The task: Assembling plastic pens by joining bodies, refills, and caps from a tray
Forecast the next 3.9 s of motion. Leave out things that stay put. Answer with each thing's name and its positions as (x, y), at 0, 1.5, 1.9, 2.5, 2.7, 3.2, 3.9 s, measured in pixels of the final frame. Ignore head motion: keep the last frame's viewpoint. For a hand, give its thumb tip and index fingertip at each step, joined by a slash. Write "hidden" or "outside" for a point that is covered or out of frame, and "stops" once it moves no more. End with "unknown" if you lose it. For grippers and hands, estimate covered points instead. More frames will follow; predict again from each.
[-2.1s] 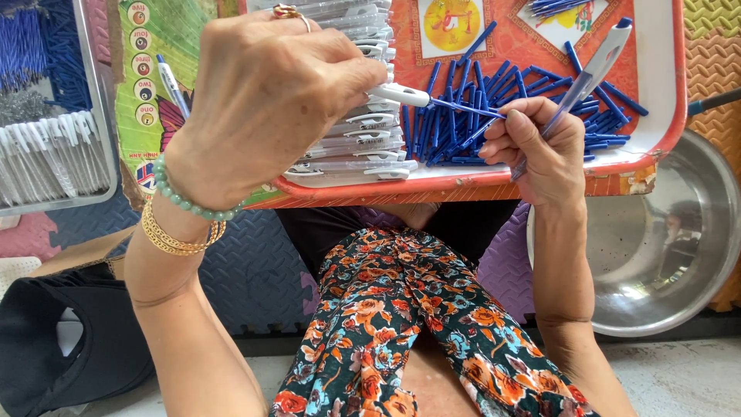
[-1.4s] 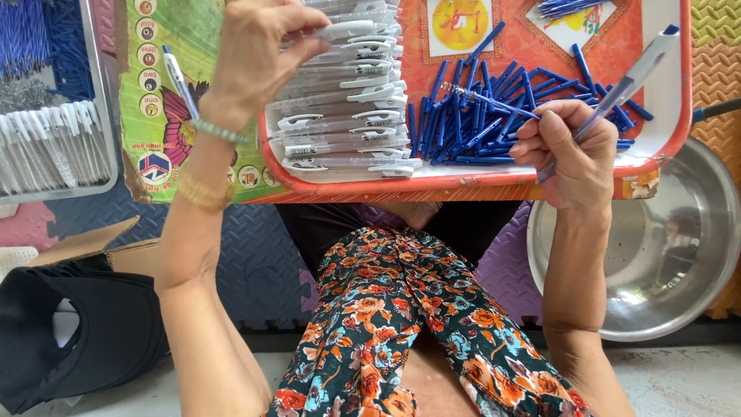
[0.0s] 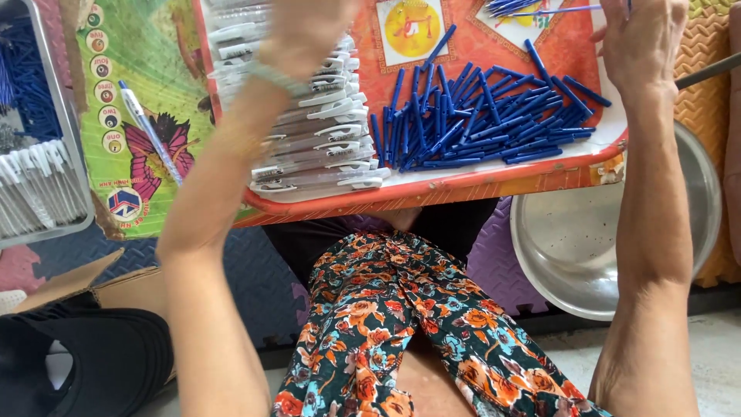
white and blue click pen: (626, 7) hidden (695, 89) (681, 116) (672, 131) (560, 140) (447, 108)
clear pen barrel with white clip: (152, 136) (152, 136) (152, 136) (171, 110) (174, 111) (124, 132) (262, 154)
clear pen barrel with white clip: hidden (153, 96) hidden hidden hidden (160, 122) (160, 122)
blue plastic pen plunger: (123, 86) hidden hidden (159, 53) (160, 54) (197, 55) (297, 57)
left hand: outside/(253, 26) (250, 154)/(230, 91) (224, 89)/(208, 50) (161, 109)/(149, 94) (179, 133)/(160, 103) (152, 126)/(140, 110) (321, 145)/(332, 110)

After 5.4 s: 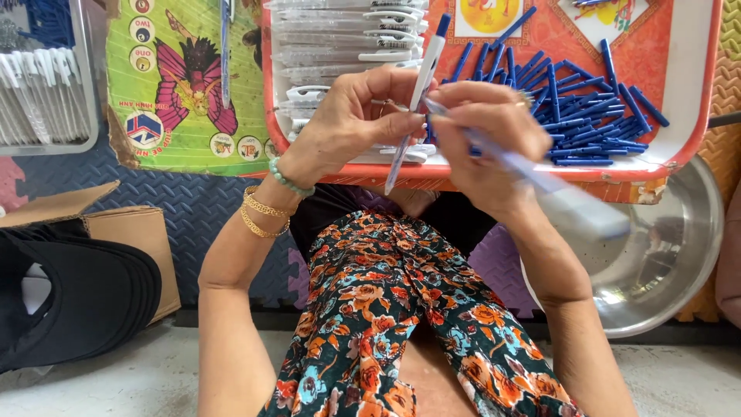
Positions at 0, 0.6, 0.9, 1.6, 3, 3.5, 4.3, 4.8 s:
white and blue click pen: (527, 171) (530, 47) (533, 50) (525, 43) (546, 42) (552, 43) (545, 61) (478, 101)
clear pen barrel with white clip: (415, 107) (419, 142) (420, 149) (420, 159) (410, 169) (400, 141) (394, 116) (386, 109)
blue plastic pen plunger: (443, 25) (462, 74) (466, 86) (467, 97) (463, 103) (475, 97) (469, 113) hidden
left hand: (421, 123)/(435, 88) (419, 153)/(447, 94) (420, 162)/(448, 101) (420, 173)/(453, 100) (410, 188)/(449, 113) (411, 154)/(443, 113) (401, 128)/(419, 100) (396, 118)/(400, 97)
right hand: (439, 110)/(449, 121) (474, 66)/(452, 58) (465, 69)/(469, 87) (476, 67)/(471, 90) (500, 57)/(501, 59) (502, 69)/(497, 75) (503, 93)/(494, 98) (469, 122)/(482, 115)

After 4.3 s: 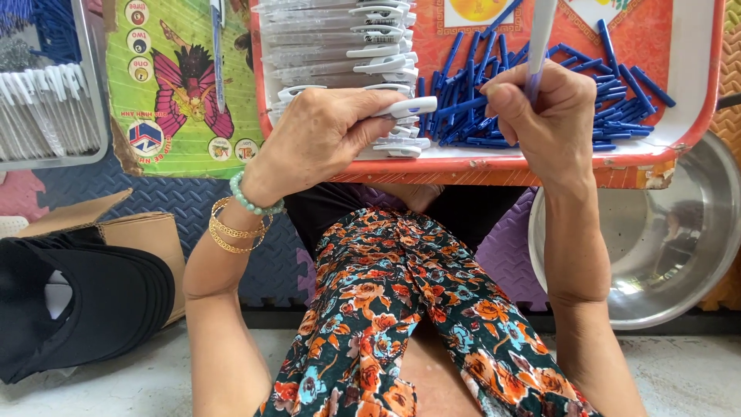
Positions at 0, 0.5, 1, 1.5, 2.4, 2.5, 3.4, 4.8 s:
white and blue click pen: (538, 49) (474, 93) (517, 73) (516, 74) (571, 60) (574, 62) (582, 61) (609, 75)
clear pen barrel with white clip: (376, 115) (368, 108) (381, 110) (351, 85) (385, 84) (387, 87) (387, 92) (360, 85)
thin blue ink refill: hidden hidden hidden hidden (471, 97) (468, 100) (490, 97) (505, 93)
left hand: (393, 126)/(410, 96) (388, 116)/(391, 94) (395, 114)/(403, 97) (408, 78)/(389, 101) (395, 83)/(403, 74) (394, 87)/(405, 77) (396, 101)/(412, 78) (374, 93)/(385, 68)
right hand: (495, 84)/(489, 90) (466, 116)/(479, 108) (457, 113)/(439, 90) (451, 109)/(433, 95) (503, 91)/(485, 108) (498, 99)/(483, 95) (520, 90)/(494, 101) (563, 90)/(531, 96)

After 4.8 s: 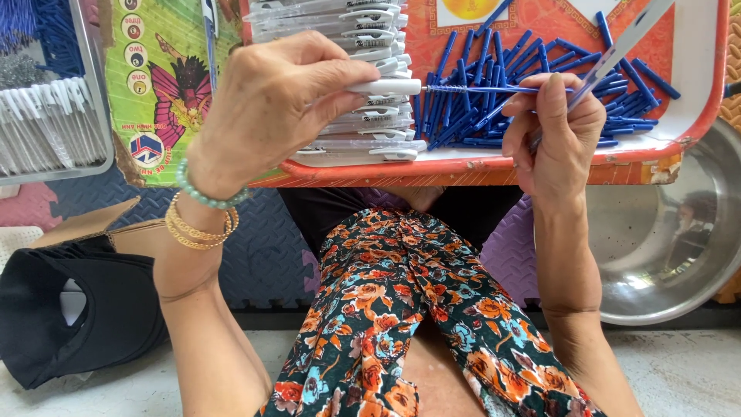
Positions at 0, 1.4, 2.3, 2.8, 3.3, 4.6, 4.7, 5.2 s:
white and blue click pen: (602, 67) (623, 74) (719, 25) outside outside (714, 80) (716, 95) (562, 83)
clear pen barrel with white clip: (212, 52) (212, 52) (212, 52) (212, 52) (212, 52) (176, 80) (174, 82) (367, 111)
thin blue ink refill: (498, 89) (517, 108) (642, 8) hidden hidden hidden hidden hidden
blue plastic pen plunger: hidden hidden outside outside hidden hidden hidden (395, 14)
left hand: (364, 96)/(373, 70) (452, 108)/(456, 105) unknown
right hand: (556, 84)/(524, 91) (551, 106)/(539, 100) (663, 14)/(658, 15) unknown

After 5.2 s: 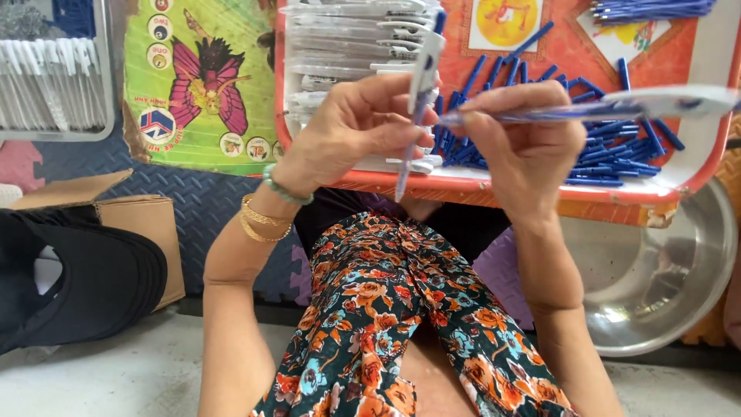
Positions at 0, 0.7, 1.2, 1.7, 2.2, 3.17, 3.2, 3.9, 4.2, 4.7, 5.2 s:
white and blue click pen: (591, 110) (585, 146) (585, 158) (585, 152) (569, 179) (610, 143) (601, 123) (613, 99) (606, 96) (570, 116) (596, 93)
clear pen barrel with white clip: (418, 110) (437, 131) (441, 138) (438, 140) (442, 136) (440, 156) (443, 157) (436, 182) (432, 173) (430, 159) (412, 140)
blue plastic pen plunger: (440, 22) (462, 57) (465, 70) (467, 74) (472, 73) (496, 101) (502, 107) (502, 147) (504, 138) (504, 138) hidden
left hand: (416, 135)/(435, 82) (437, 149)/(460, 113) (446, 162)/(466, 120) (437, 157)/(447, 107) (439, 151)/(449, 107) (443, 164)/(471, 134) (445, 167)/(475, 134) (442, 194)/(483, 139) (440, 183)/(480, 140) (438, 167)/(472, 131) (414, 143)/(439, 126)
right hand: (472, 112)/(489, 104) (484, 126)/(498, 124) (476, 137)/(499, 136) (474, 131)/(495, 132) (463, 135)/(489, 139) (571, 113)/(545, 110) (556, 104)/(532, 92) (522, 128)/(506, 131) (528, 122)/(510, 118) (527, 111)/(517, 138) (563, 100)/(559, 141)

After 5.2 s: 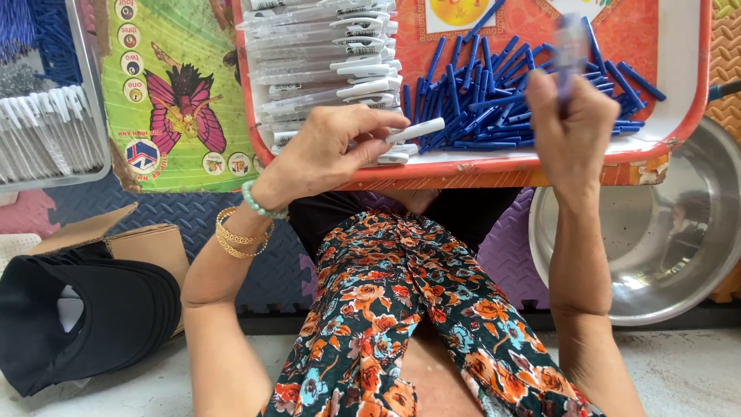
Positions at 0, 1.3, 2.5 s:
white and blue click pen: (567, 64) (585, 68) (609, 74)
clear pen barrel with white clip: (384, 140) (390, 86) (373, 97)
thin blue ink refill: hidden (477, 100) (498, 103)
left hand: (387, 143)/(409, 122) (379, 78)/(389, 80) (384, 102)/(395, 82)
right hand: (535, 76)/(538, 118) (504, 97)/(491, 104) (540, 99)/(514, 105)

